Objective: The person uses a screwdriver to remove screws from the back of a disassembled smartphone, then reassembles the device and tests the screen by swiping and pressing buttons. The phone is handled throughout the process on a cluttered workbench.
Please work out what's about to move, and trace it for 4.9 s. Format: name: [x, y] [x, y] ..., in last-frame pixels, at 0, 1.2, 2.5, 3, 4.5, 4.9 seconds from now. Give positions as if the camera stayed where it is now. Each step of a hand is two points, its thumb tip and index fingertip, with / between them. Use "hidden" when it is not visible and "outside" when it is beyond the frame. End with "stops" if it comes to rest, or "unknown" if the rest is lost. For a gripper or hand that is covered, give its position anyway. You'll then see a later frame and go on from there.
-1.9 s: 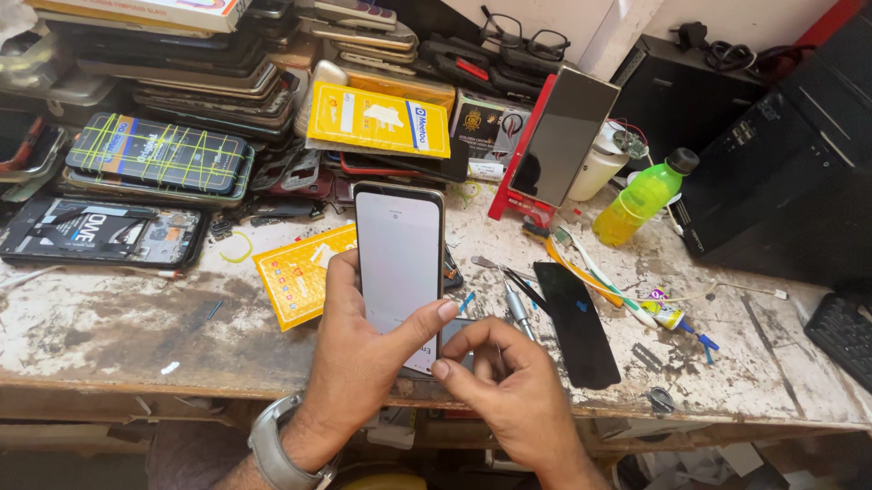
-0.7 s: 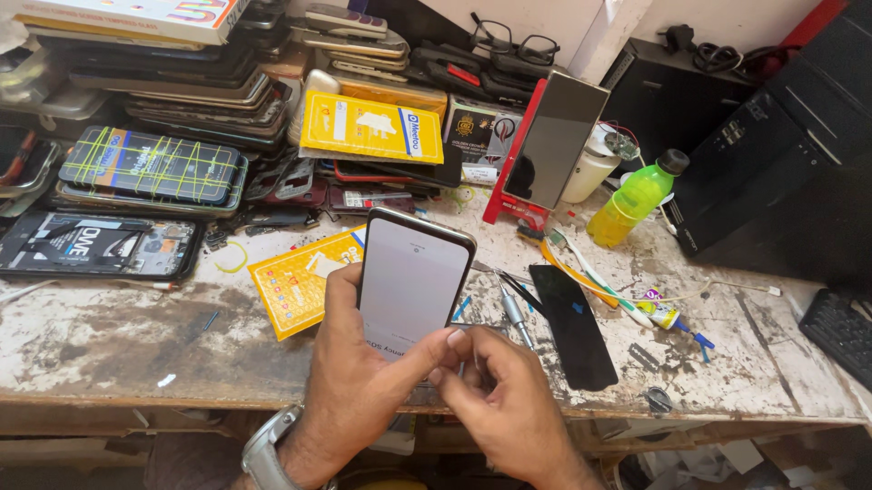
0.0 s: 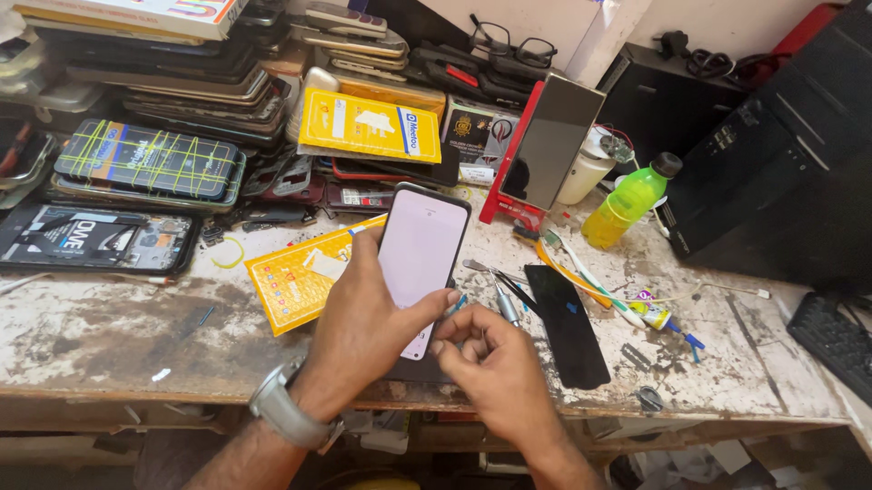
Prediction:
smartphone with working screen: [417, 269] [443, 267] [408, 295] [398, 290] [410, 304] [405, 277]
flat metal pry tool: hidden hidden [517, 315] [549, 345] stops
left hand: [450, 297]/[384, 235] [470, 300]/[413, 228] [422, 294]/[406, 256] [430, 297]/[389, 255] [440, 311]/[396, 272] [432, 286]/[394, 246]
right hand: [439, 353]/[440, 351] [462, 347]/[462, 337] [518, 333]/[525, 300] [454, 370]/[446, 357] [451, 337]/[469, 340] [459, 330]/[459, 313]

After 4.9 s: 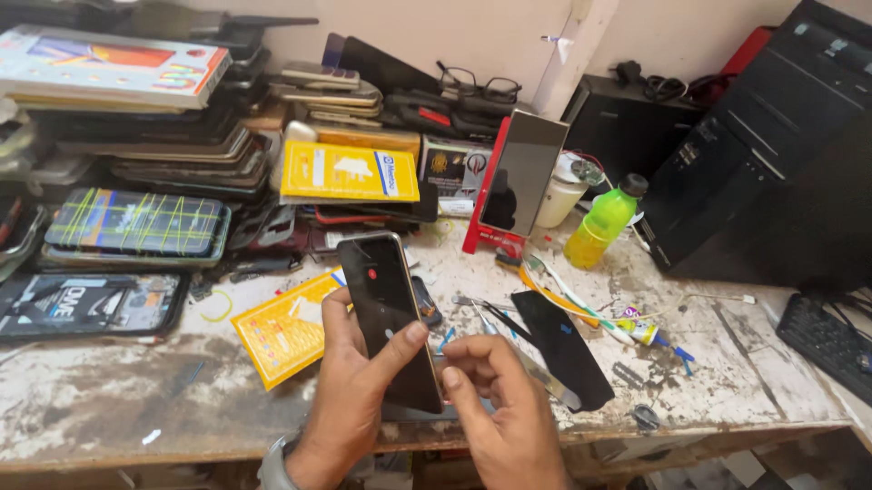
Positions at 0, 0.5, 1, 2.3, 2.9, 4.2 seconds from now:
smartphone with working screen: [391, 321] [429, 320] [442, 328] [409, 346] [412, 350] [430, 359]
left hand: [416, 329]/[378, 292] [456, 366]/[406, 284] [437, 352]/[398, 260] [444, 373]/[399, 304] [447, 376]/[403, 308] [457, 375]/[426, 309]
right hand: [448, 369]/[447, 352] [499, 312]/[483, 283] [498, 362]/[506, 337] [457, 350]/[470, 335] [458, 349]/[481, 340] [492, 363]/[484, 349]

